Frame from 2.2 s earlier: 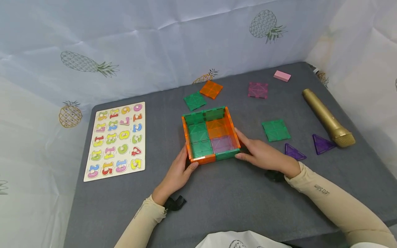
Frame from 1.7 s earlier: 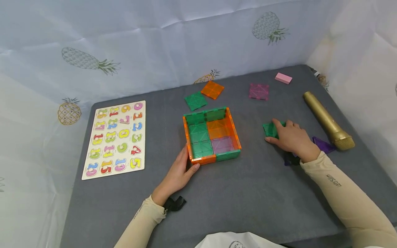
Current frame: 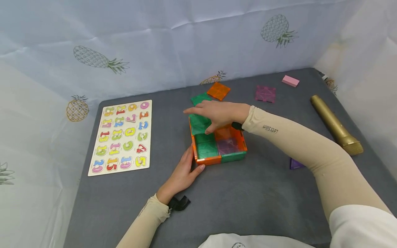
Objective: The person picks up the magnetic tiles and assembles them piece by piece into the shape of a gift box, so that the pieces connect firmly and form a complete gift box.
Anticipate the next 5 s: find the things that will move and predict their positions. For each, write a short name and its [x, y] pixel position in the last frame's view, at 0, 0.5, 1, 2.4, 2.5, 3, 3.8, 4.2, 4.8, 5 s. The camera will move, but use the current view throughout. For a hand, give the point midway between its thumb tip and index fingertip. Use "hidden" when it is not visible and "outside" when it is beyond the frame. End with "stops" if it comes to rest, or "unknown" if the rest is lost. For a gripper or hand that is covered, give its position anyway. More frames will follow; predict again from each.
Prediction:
green square magnetic tile: [201, 99] [201, 99] [201, 99] [226, 112] [228, 117] stops
orange square magnetic tile: [218, 91] [218, 91] [218, 91] [218, 91] [218, 91] [218, 91] [217, 90] [222, 90] [206, 141] [207, 146]
right hand: [194, 122] [203, 97] [211, 96] [225, 115] [226, 120] [223, 123] [219, 91] [225, 94] [212, 144] [213, 147]

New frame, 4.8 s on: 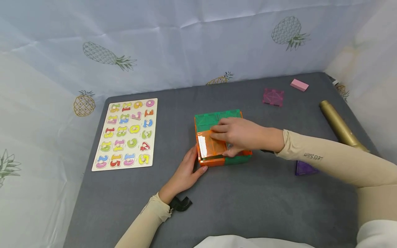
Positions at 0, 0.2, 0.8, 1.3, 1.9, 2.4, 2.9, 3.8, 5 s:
purple square magnetic tile: [273, 97] [273, 97] [273, 97] [273, 97] [273, 97] [259, 110] [236, 143] stops
purple triangular magnetic tile: [304, 169] [304, 169] [304, 169] [304, 169] [304, 169] [304, 169] [304, 169] hidden [288, 151]
right hand: [216, 146] [218, 149] [215, 149] [221, 145] [272, 96] [259, 114] [237, 148] [250, 152] [288, 148]

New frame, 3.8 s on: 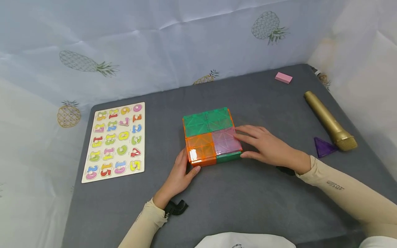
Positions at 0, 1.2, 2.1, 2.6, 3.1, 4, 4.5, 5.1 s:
purple triangular magnetic tile: hidden [275, 144] [196, 132] stops
purple triangular magnetic tile: [323, 147] [323, 147] [323, 147] hidden hidden [321, 153] [280, 129] [215, 131]
right hand: [238, 148] [274, 142] [199, 131] [288, 139] [309, 146] [317, 155] [281, 130] [222, 127]

